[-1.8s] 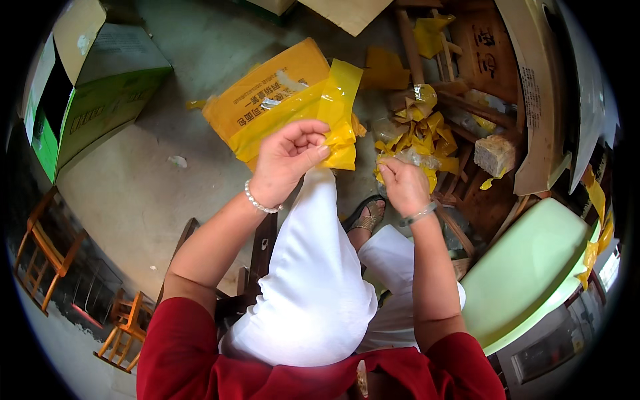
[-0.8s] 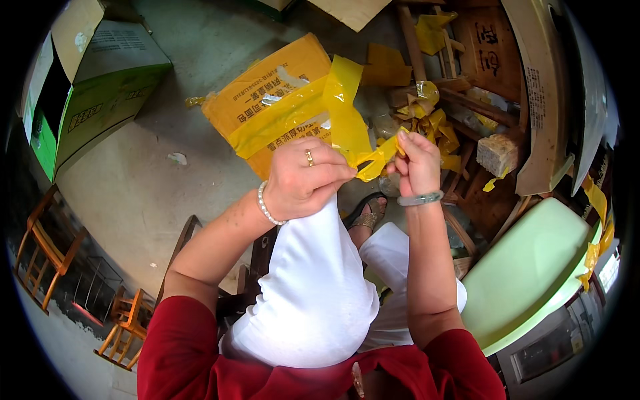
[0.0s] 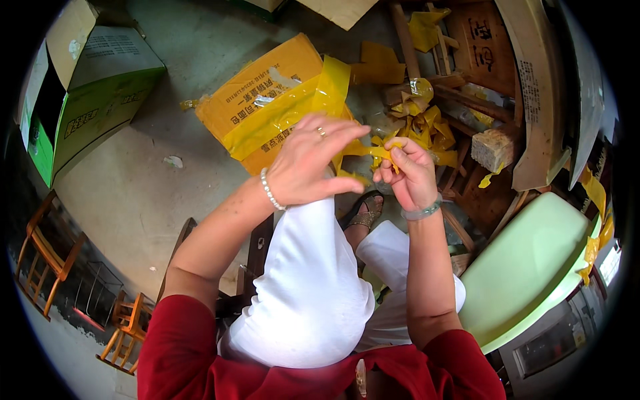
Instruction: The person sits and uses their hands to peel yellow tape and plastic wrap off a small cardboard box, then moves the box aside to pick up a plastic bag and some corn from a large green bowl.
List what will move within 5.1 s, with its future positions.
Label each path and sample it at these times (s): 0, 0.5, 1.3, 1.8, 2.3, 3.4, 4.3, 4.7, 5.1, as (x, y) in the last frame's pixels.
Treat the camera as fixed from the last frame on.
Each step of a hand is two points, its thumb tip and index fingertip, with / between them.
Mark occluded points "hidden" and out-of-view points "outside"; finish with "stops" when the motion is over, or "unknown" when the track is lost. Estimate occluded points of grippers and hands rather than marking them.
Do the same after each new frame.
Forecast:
long yellow tape strip: (350, 146) (333, 117) (353, 120) (354, 125) (346, 124) (377, 118) (338, 123) (331, 121) (316, 117)
left hand: (361, 188)/(366, 130) (355, 174)/(351, 172) (372, 187)/(381, 168) (293, 136)/(297, 108) (314, 100)/(311, 101) (321, 107)/(316, 103) (312, 68)/(324, 70) (296, 74)/(303, 72) (287, 79)/(293, 74)
right hand: (396, 148)/(388, 145) (380, 149)/(377, 151) (361, 123)/(358, 124) (358, 124)/(351, 120) (350, 133)/(339, 123) (394, 141)/(391, 129) (367, 176)/(359, 161) (369, 168)/(362, 157) (369, 165)/(365, 149)

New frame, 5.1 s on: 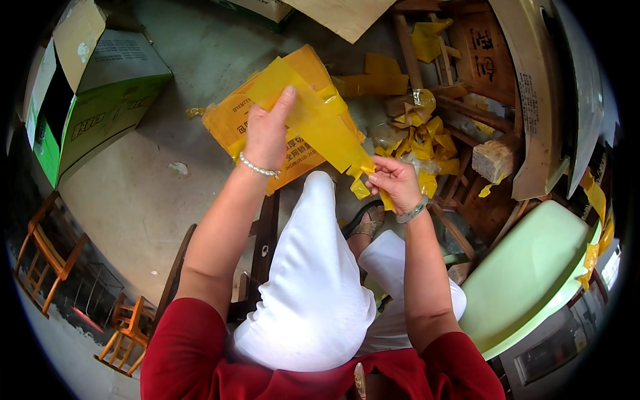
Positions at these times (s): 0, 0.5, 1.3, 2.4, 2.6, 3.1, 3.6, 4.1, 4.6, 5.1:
long yellow tape strip: (320, 128) (316, 127) (303, 143) (386, 156) (394, 168) (413, 185) (400, 167) (399, 172) (396, 167) (394, 170)
left hand: (292, 90)/(299, 85) (287, 91)/(292, 88) (255, 100)/(256, 112) (369, 175)/(374, 155) (371, 179)/(377, 159) (376, 184)/(383, 171) (363, 187)/(372, 185) (384, 178)/(379, 177) (374, 177)/(376, 174) (379, 177)/(379, 172)
right hand: (372, 176)/(367, 160) (374, 178)/(373, 169) (363, 198)/(364, 185) (386, 185)/(382, 145) (388, 189)/(379, 156) (402, 199)/(403, 184) (402, 177)/(399, 170) (403, 179)/(406, 170) (394, 175)/(399, 172) (396, 176)/(401, 172)

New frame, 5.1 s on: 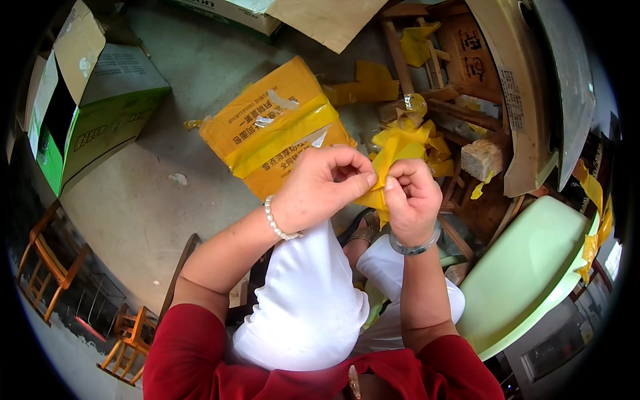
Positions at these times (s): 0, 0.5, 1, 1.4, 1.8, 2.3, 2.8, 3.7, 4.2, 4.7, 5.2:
long yellow tape strip: (382, 174) (377, 167) (374, 179) (373, 183) (373, 153) (373, 172) (380, 179) (363, 193) (360, 194) (364, 197) (358, 187)
left hand: (367, 181)/(368, 176) (356, 177)/(359, 173) (353, 163)/(354, 164) (356, 171)/(357, 167) (366, 184)/(363, 178) (362, 179)/(362, 172) (364, 183)/(362, 177) (370, 112)/(375, 104) (373, 132)/(373, 125) (374, 134)/(376, 131) (222, 100)/(220, 100)
right hand: (384, 180)/(389, 176) (374, 178)/(379, 176) (386, 178)/(391, 176) (384, 181)/(386, 165) (379, 181)/(381, 176) (395, 170)/(389, 153) (384, 176)/(383, 165) (373, 197)/(371, 176) (359, 214)/(357, 197) stops

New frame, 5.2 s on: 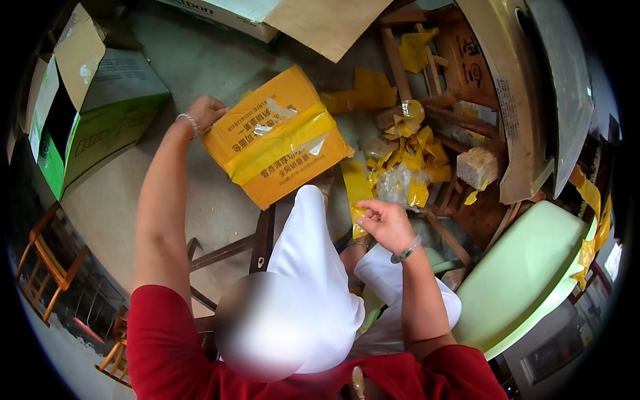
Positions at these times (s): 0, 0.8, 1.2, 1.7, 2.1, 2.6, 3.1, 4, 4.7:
long yellow tape strip: (356, 194) (372, 204) (381, 208) (312, 182) (291, 158) (277, 139) stops
left hand: (223, 106)/(221, 105) (326, 210)/(344, 161) (322, 197)/(329, 192) (230, 169)/(228, 164) (234, 116)/(234, 112) (243, 90)/(243, 81) (246, 82)/(246, 73) (253, 83)/(249, 83) (232, 116)/(233, 109)
right hand: (359, 222)/(358, 208) (391, 209)/(391, 191) (428, 200)/(442, 181) (413, 194)/(418, 180) (362, 205)/(361, 194) (331, 199)/(342, 182) (321, 191)/(330, 180) (315, 187)/(324, 176) (317, 190)/(323, 176)

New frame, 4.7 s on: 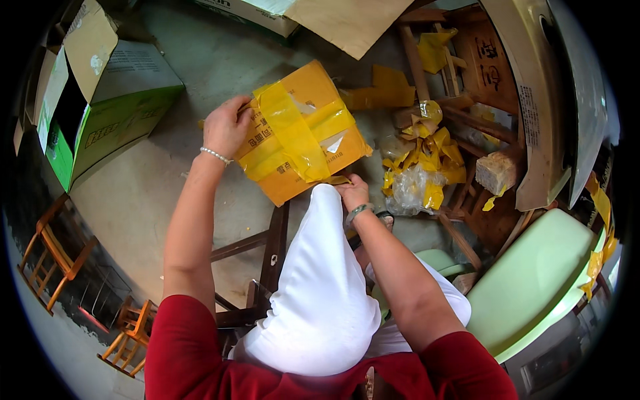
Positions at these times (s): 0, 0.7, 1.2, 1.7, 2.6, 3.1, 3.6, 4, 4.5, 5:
left hand: (249, 110)/(250, 103) (279, 160)/(280, 158) (276, 176)/(276, 175) (284, 229)/(283, 226) (280, 102)/(276, 76) (280, 88)/(273, 76) (275, 83)/(273, 82) (273, 83)/(267, 86) (269, 83)/(267, 88) (264, 104)/(250, 77)
right hand: (332, 188)/(339, 174) (314, 150)/(304, 140) (314, 156)/(301, 135) (311, 157)/(303, 134) (309, 183)/(303, 174) (312, 199)/(309, 190) (310, 195)/(314, 185) (343, 182)/(342, 180) (314, 191)/(308, 185) (389, 155)/(397, 138)

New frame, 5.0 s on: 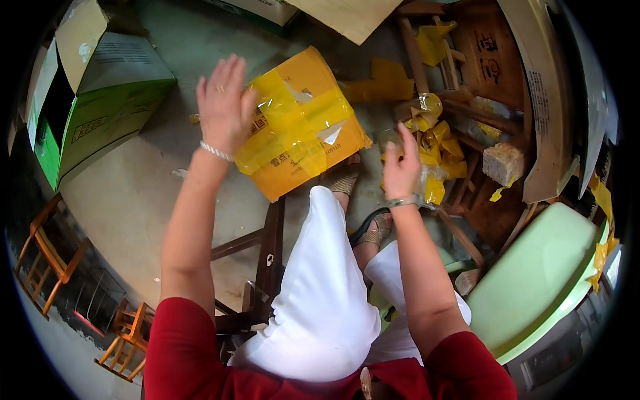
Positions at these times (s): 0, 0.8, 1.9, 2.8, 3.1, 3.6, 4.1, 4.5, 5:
left hand: (261, 92)/(247, 64) (228, 144)/(207, 121) (296, 85)/(281, 60) (255, 88)/(257, 85) (253, 81)/(249, 88) (261, 73)/(258, 81) (270, 72)/(265, 72) (256, 63)/(252, 62) (259, 81)/(261, 88)
right hand: (392, 147)/(400, 130) (335, 121)/(347, 103) (338, 119)/(352, 99) stops

